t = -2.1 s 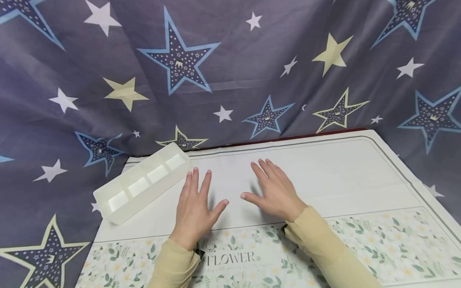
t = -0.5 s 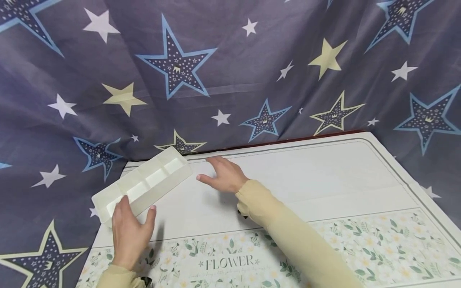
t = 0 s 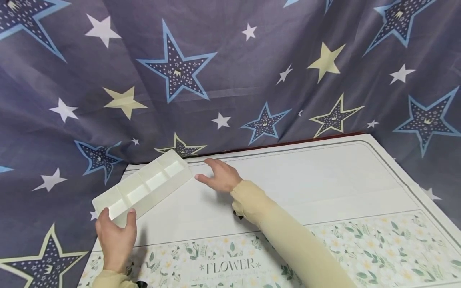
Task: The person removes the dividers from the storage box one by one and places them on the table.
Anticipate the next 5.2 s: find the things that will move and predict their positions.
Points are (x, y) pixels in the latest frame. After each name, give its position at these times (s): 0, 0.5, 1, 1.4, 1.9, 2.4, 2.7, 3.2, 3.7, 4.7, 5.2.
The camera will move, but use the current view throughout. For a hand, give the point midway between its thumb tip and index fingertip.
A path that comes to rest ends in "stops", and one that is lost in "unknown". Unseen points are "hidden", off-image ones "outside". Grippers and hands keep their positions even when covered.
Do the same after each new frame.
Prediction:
white plastic storage box: (143, 189) (142, 189) (142, 188) (143, 189) (142, 189) (143, 189) (143, 190) (142, 190) (144, 190) (157, 188) (164, 187)
white plastic divider panel: (163, 168) (163, 168) (163, 168) (163, 168) (161, 168) (162, 168) (162, 169) (161, 169) (164, 169) (177, 170) (183, 169)
left hand: (114, 209) (101, 212) (98, 215) (103, 217) (100, 219) (99, 220) (98, 219) (97, 219) (98, 218) (109, 213) (115, 211)
right hand: (196, 167) (190, 163) (189, 161) (187, 160) (180, 164) (179, 165) (178, 165) (179, 165) (181, 167) (193, 168) (199, 168)

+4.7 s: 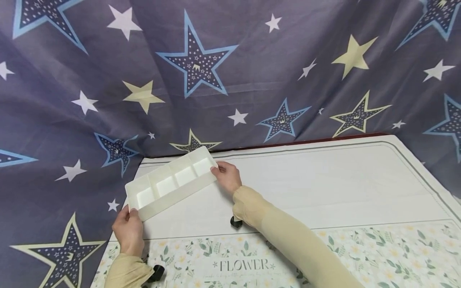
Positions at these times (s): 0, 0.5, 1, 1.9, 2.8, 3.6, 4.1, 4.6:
white plastic storage box: (172, 183) (179, 182) (186, 181) (193, 180) (202, 180) (205, 179) (208, 179) (212, 178)
white plastic divider panel: (192, 166) (199, 165) (205, 164) (212, 165) (221, 165) (225, 165) (228, 165) (232, 166)
left hand: (125, 206) (132, 204) (140, 201) (146, 198) (154, 195) (157, 194) (161, 192) (163, 191)
right hand: (208, 165) (214, 165) (221, 165) (228, 166) (238, 168) (241, 168) (245, 169) (248, 170)

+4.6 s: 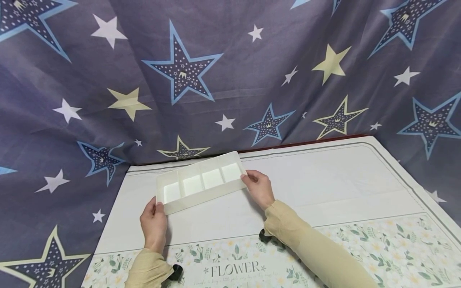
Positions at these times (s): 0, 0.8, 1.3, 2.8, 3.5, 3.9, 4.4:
white plastic storage box: (201, 183) (209, 182) (215, 182) (231, 180) (238, 179) (241, 179) (244, 180)
white plastic divider panel: (220, 170) (229, 170) (235, 169) (251, 170) (258, 170) (262, 170) (264, 171)
left hand: (152, 197) (160, 195) (166, 194) (182, 190) (189, 189) (193, 188) (195, 187)
right hand: (237, 173) (246, 175) (251, 175) (268, 177) (275, 178) (279, 177) (281, 178)

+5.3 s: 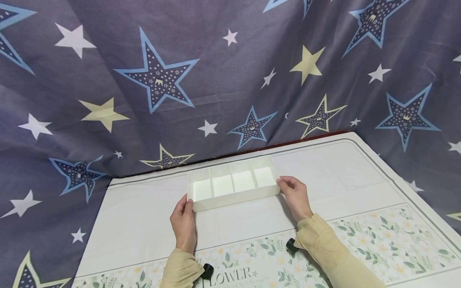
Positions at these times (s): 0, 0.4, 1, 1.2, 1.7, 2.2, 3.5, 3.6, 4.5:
right hand: (271, 178) (272, 178) (272, 179) (272, 179) (272, 179) (272, 179) (270, 171) (269, 170) (257, 168)

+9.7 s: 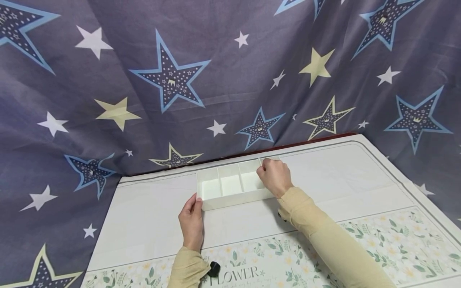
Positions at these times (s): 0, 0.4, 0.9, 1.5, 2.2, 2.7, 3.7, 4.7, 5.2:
white plastic divider panel: (261, 169) (261, 168) (261, 167) (261, 165) (260, 163) (260, 162) (258, 165) (252, 181) (247, 190)
right hand: (259, 170) (258, 168) (259, 167) (258, 166) (258, 164) (259, 162) (257, 158) (253, 174) (249, 186)

